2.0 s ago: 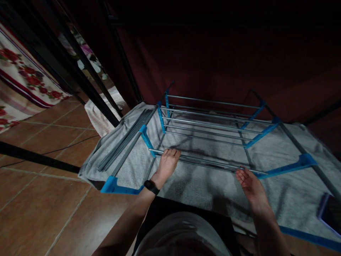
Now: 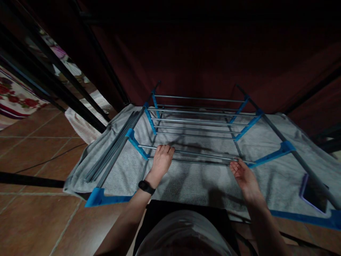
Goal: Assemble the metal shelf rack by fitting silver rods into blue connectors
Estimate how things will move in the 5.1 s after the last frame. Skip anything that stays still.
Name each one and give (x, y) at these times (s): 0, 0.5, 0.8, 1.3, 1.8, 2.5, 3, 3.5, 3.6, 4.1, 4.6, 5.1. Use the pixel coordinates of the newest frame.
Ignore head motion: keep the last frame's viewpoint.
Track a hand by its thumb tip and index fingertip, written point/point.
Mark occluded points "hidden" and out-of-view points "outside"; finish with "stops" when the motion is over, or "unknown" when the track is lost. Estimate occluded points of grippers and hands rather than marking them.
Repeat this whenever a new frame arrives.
silver metal rod: (196, 154) (193, 155) (195, 157) (196, 159) (195, 160) (197, 160) (197, 159) (201, 154) (202, 153) (203, 149) (202, 149) (199, 155)
left hand: (171, 153)/(173, 152) (172, 153)/(174, 150) (171, 158)/(173, 154) (172, 160)/(173, 156) (171, 161)/(172, 160) (173, 162)/(173, 160) (173, 160)/(173, 159) (174, 157)/(173, 154) (174, 156)/(173, 153) (173, 153)/(172, 149) (173, 153)/(172, 149) (172, 156)/(172, 153)
right hand: (238, 161)/(238, 161) (238, 158)/(239, 161) (238, 159)/(239, 160) (239, 159)/(240, 161) (238, 160)/(239, 164) (240, 159)/(240, 161) (241, 158)/(241, 161) (252, 150)/(252, 153) (256, 149)/(255, 151) (260, 148)/(260, 150) (260, 149)/(260, 151) (247, 155)/(247, 156)

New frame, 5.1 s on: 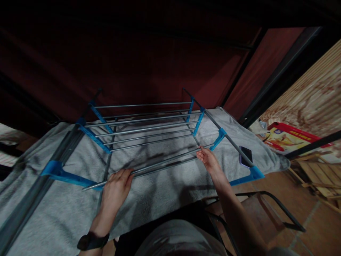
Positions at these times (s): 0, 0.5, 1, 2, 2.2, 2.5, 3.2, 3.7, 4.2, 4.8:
left hand: (133, 175)/(133, 171) (135, 179)/(136, 175) (135, 177)/(136, 174) (135, 178)/(138, 174) (135, 178)/(138, 175) (134, 179)/(139, 175) (132, 180)/(138, 175) (125, 186)/(131, 170) (100, 194)/(87, 193) (83, 189)/(92, 182)
right hand: (201, 148)/(201, 149) (197, 154)/(198, 155) (198, 154)/(198, 154) (197, 158)/(197, 158) (191, 162)/(190, 162) (179, 170)/(177, 168) (161, 171)/(159, 169) stops

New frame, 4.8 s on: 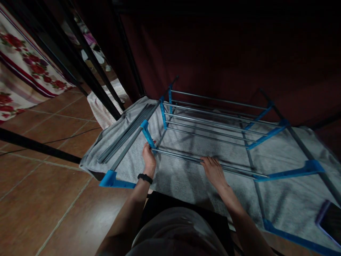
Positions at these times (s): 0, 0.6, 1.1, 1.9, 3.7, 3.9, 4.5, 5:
left hand: (148, 145)/(153, 143) (152, 149)/(155, 151) (154, 150)/(157, 149) (155, 148)/(157, 149) (157, 150)/(154, 144) stops
right hand: (202, 163)/(200, 161) (202, 163)/(200, 161) (199, 163)/(196, 158) (164, 156)/(159, 150) (161, 152)/(154, 146) stops

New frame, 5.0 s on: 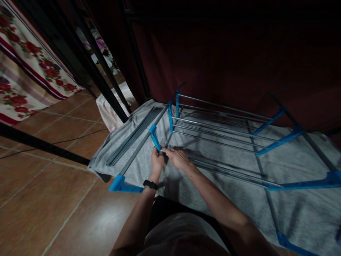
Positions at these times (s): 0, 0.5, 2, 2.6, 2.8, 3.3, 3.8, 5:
left hand: (162, 153)/(162, 148) (162, 152)/(162, 148) (163, 150)/(161, 146) (164, 153)/(162, 150) (164, 153)/(163, 151) (164, 156)/(163, 152) (165, 163)/(157, 154) (178, 169)/(181, 165)
right hand: (168, 155)/(161, 149) (167, 154)/(162, 148) (217, 168)/(215, 161) (223, 169)/(222, 168) (223, 169)/(222, 169) (223, 171)/(221, 165) (228, 166)/(223, 161) (227, 142)/(221, 140)

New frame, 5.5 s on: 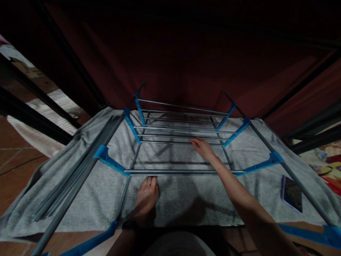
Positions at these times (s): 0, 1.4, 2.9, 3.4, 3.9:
left hand: (154, 185)/(157, 179) (155, 184)/(156, 179) (153, 184)/(155, 178) (152, 184)/(155, 181) (197, 159)/(204, 157)
right hand: (193, 143)/(188, 142) (186, 132)/(186, 132) (230, 112)/(228, 106) (226, 111)/(225, 112) (230, 107)/(228, 107)

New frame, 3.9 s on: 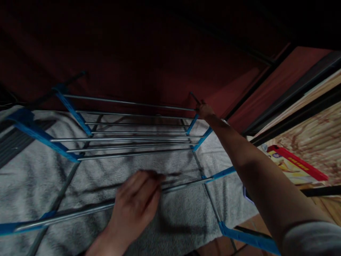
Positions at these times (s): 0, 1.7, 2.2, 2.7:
metal shelf rack frame with blue connectors: (144, 144) (151, 134) stops
left hand: (153, 186)/(164, 180) (181, 110)/(186, 110) stops

